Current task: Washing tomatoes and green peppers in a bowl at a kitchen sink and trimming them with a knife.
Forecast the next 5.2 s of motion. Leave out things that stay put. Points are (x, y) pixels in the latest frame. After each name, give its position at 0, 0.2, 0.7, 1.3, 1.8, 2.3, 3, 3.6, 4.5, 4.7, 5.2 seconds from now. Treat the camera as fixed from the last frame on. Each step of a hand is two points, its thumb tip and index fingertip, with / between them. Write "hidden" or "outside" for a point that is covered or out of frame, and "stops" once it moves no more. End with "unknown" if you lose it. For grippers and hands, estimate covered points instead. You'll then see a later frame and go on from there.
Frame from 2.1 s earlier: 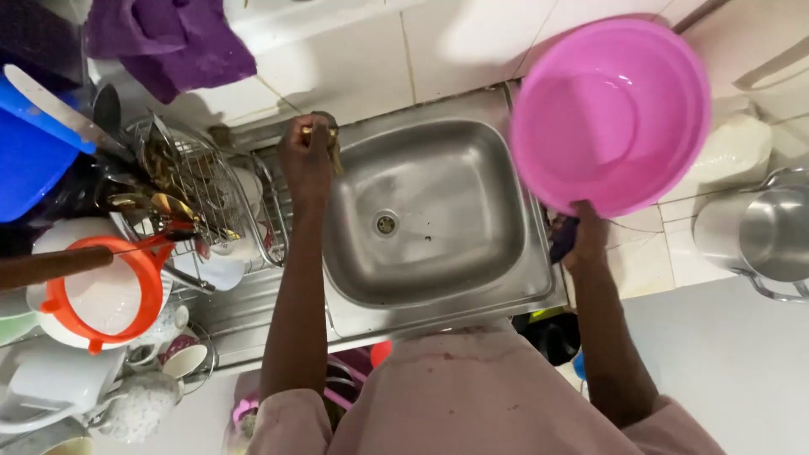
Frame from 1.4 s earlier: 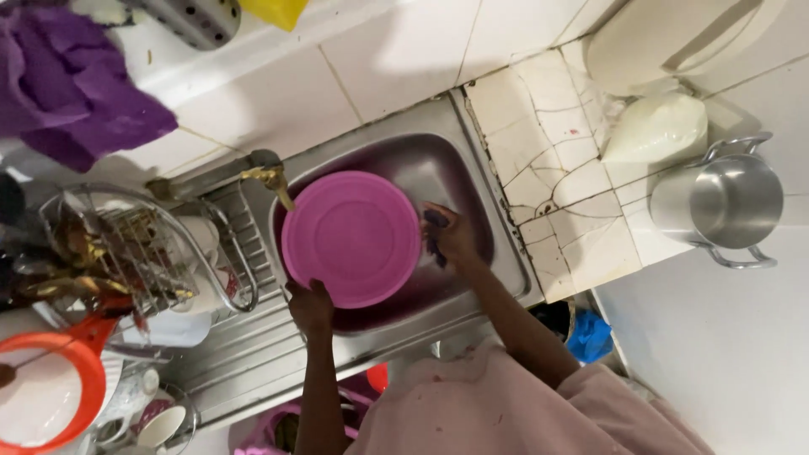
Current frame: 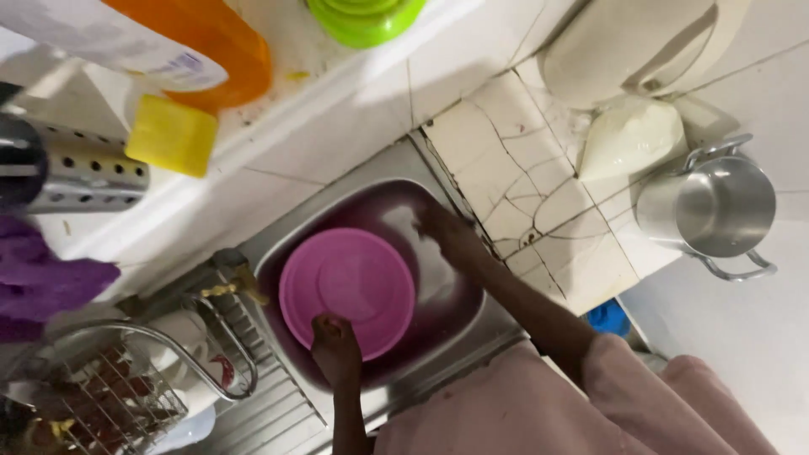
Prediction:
dark purple scouring pad: (427, 227) (473, 176) (521, 262) (511, 276) (505, 287) (517, 328) (567, 261) (435, 185) (588, 241) (545, 158) (475, 149)
crumpled white plastic mesh: hidden hidden hidden hidden hidden hidden hidden hidden hidden (543, 134) (448, 125)
left hand: (335, 321)/(334, 320) (324, 347)/(326, 347) (336, 329)/(331, 331) (398, 289)/(396, 287) (360, 353)/(357, 350) (349, 369)/(345, 366) (333, 362)/(319, 362) (336, 368)/(328, 364) (331, 386)/(329, 380) (336, 375)/(334, 370) (359, 324)/(358, 316)
right hand: (441, 230)/(416, 224) (464, 176)/(471, 167) (529, 251)/(527, 237) (463, 302)/(455, 289) (504, 307)/(507, 285) (511, 338)/(502, 326) (565, 266)/(576, 251) (443, 216)/(429, 190) (544, 258)/(585, 234) (519, 177)/(541, 148) (437, 163)/(429, 135)

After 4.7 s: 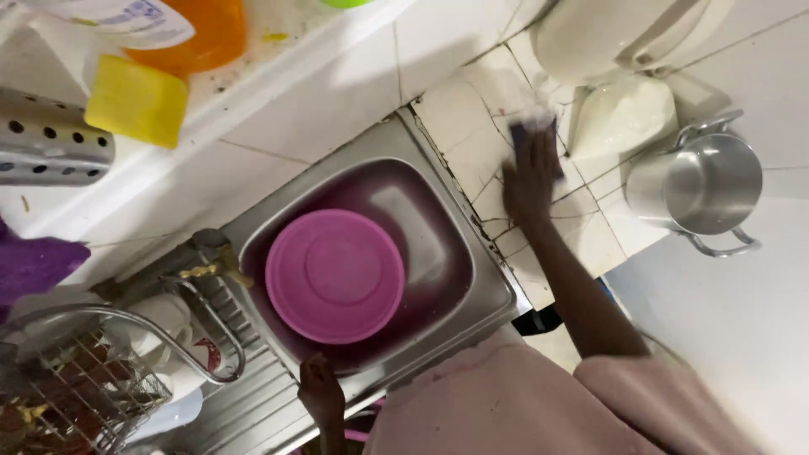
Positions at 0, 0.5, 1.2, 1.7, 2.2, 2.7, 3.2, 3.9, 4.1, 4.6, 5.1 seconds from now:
pink plastic bowl: (335, 276) (335, 276) (335, 276) (335, 276) (335, 276) (339, 272) (292, 333) (306, 394) (308, 393) (326, 406) outside
dark purple scouring pad: (533, 142) (462, 131) (552, 173) (472, 257) (456, 290) (498, 271) (447, 246) (392, 266) (380, 246) (341, 259) (220, 252)
crumpled white plastic mesh: (532, 116) (435, 106) (405, 231) (400, 349) (350, 339) (320, 323) (254, 412) outside outside outside outside
brass tap handle: (202, 270) (202, 270) (202, 270) (202, 270) (202, 270) (202, 270) (202, 270) (202, 270) (202, 270) (202, 270) (222, 256)
left hand: (322, 361)/(321, 357) (345, 311)/(344, 303) (412, 231)/(402, 221) (420, 374)/(398, 373) (360, 366)/(348, 355) (332, 333)/(325, 332) (283, 403)/(277, 418) outside (309, 454)/outside outside outside
right hand: (507, 161)/(530, 131) (423, 146)/(415, 117) (558, 188)/(556, 172) (465, 257)/(460, 253) (469, 307)/(452, 293) (495, 293)/(488, 271) (444, 269)/(431, 260) (376, 266)/(385, 254) (365, 250)/(372, 243) (319, 256)/(354, 272) (222, 268)/(214, 265)

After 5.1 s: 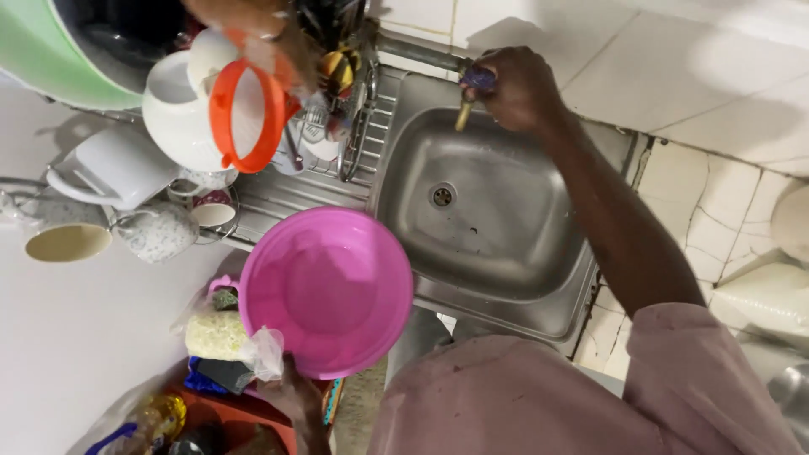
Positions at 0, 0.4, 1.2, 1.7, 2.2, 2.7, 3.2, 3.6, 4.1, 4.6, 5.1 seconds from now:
pink plastic bowl: (326, 293) (288, 315) (249, 326) (244, 319) (241, 314) (239, 301) (244, 296) (250, 295) (245, 294) (261, 306) (279, 312)
dark purple scouring pad: (479, 80) (488, 144) (438, 167) (445, 223) (451, 268) (461, 248) (450, 140) (428, 213) (472, 267) (485, 248) (444, 135)
crumpled white plastic mesh: (263, 353) (229, 387) (198, 405) (193, 395) (185, 388) (182, 375) (186, 377) (195, 373) (187, 372) (196, 382) (218, 391)
left hand: (292, 352)/(275, 344) (264, 381)/(240, 375) (233, 394)/(215, 388) (227, 387)/(213, 382) (213, 380)/(207, 378) (208, 366)/(193, 360) (220, 368)/(208, 364) (224, 363)/(225, 363) (219, 362)/(193, 355) (232, 373)/(213, 368) (253, 383)/(233, 376)
right hand: (465, 90)/(462, 83) (495, 111)/(491, 112) (435, 134)/(432, 148) (426, 294)/(408, 274) (444, 267)/(442, 267) (462, 249)/(456, 245) (457, 120)/(455, 118) (422, 210)/(428, 198) (476, 271)/(462, 262) (483, 249)/(479, 233) (438, 113)/(439, 115)

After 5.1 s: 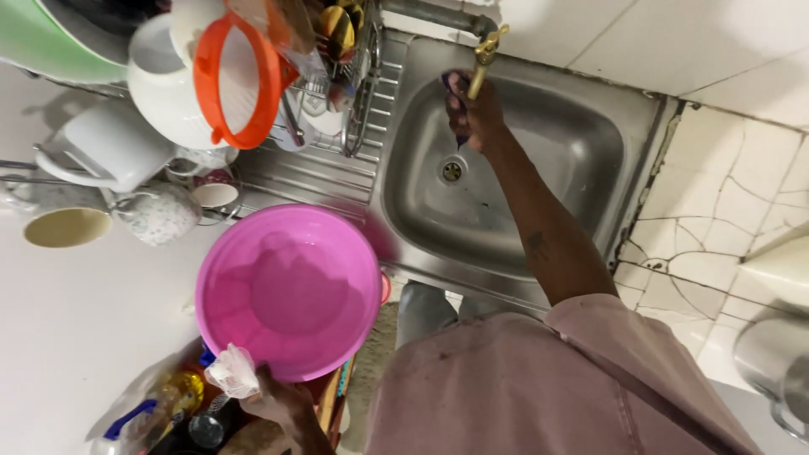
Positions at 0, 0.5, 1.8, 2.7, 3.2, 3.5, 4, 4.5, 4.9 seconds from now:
pink plastic bowl: (288, 292) (289, 278) (289, 274) (286, 269) (286, 267) (279, 265) (284, 273) (280, 279) (288, 278)
dark purple scouring pad: (455, 101) (560, 263) (463, 141) (455, 172) (482, 250) (448, 175) (430, 180) (432, 169) (449, 195)
crumpled white plastic mesh: (233, 372) (232, 349) (227, 349) (224, 344) (223, 340) (216, 340) (220, 347) stops
left hand: (266, 363)/(247, 356) (269, 346)/(246, 334) (262, 341)/(237, 334) (252, 336)/(254, 342) (252, 335)/(243, 329) (245, 326)/(249, 336) (252, 340)/(241, 338) (243, 346)/(233, 343) (251, 344)/(252, 349)
right hand: (449, 76)/(449, 79) (569, 271)/(551, 269) (473, 153)/(457, 139) (455, 161)/(469, 149) (482, 233)/(489, 238) (461, 163)/(470, 155) (429, 184)/(420, 173) (443, 178)/(429, 155) (446, 190)/(438, 188)

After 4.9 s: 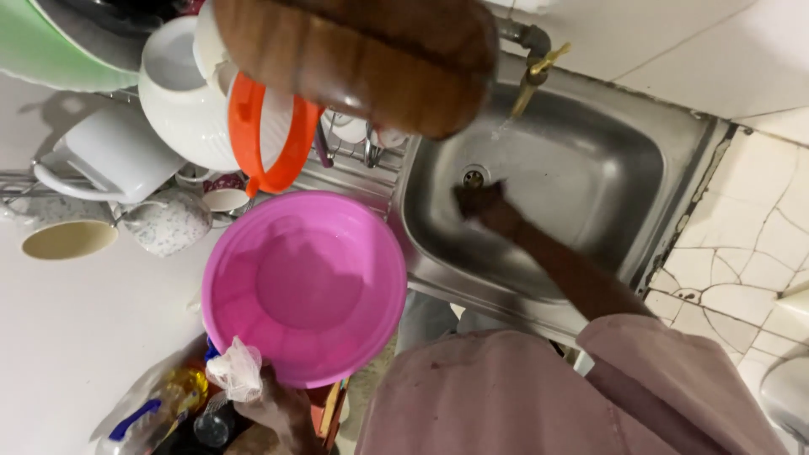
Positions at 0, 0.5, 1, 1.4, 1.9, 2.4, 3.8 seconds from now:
pink plastic bowl: (305, 289) (309, 288) (311, 294) (315, 291) (334, 280) (342, 276) (343, 279)
dark purple scouring pad: (470, 200) (453, 202) (501, 154) (483, 126) (497, 123) (614, 71) (543, 179)
crumpled white plastic mesh: (235, 369) (240, 368) (244, 373) (245, 369) (264, 349) (273, 336) (273, 337)
left hand: (267, 361)/(268, 366) (272, 361)/(269, 362) (276, 365)/(258, 355) (283, 368)/(268, 359) (298, 348)/(269, 332) (302, 339)/(294, 332) (303, 342)/(285, 327)
right hand: (468, 194)/(460, 191) (453, 206)/(439, 201) (499, 140)/(508, 137) (492, 92)/(471, 84) (493, 105)/(500, 75) (589, 47)/(593, 48) (533, 183)/(559, 135)

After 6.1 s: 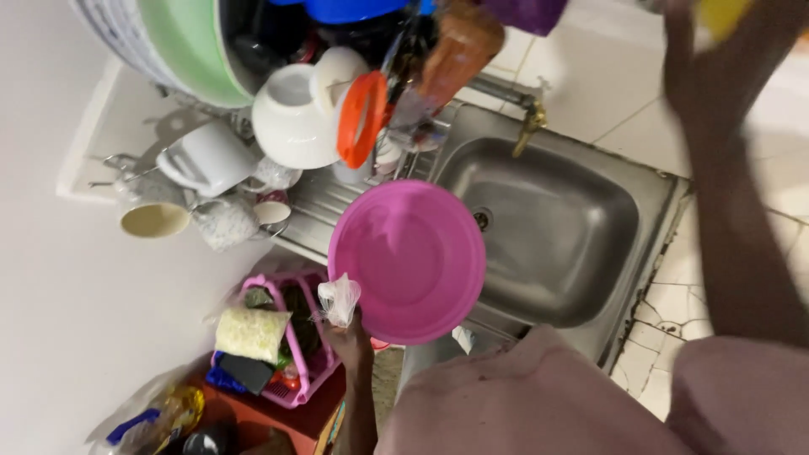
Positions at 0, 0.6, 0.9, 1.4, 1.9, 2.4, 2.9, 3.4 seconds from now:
pink plastic bowl: (407, 262) (504, 224) (513, 220) (520, 224) stops
crumpled white plastic mesh: (339, 300) (411, 254) (408, 260) (441, 248) (428, 253) (493, 275) hidden hidden
left hand: (368, 296)/(353, 287) (422, 266)/(420, 265) (408, 283)/(410, 263) (442, 257)/(434, 241) (432, 262)/(400, 230) (467, 269)/(476, 244) (479, 297)/(486, 296) (508, 313)/(515, 313)

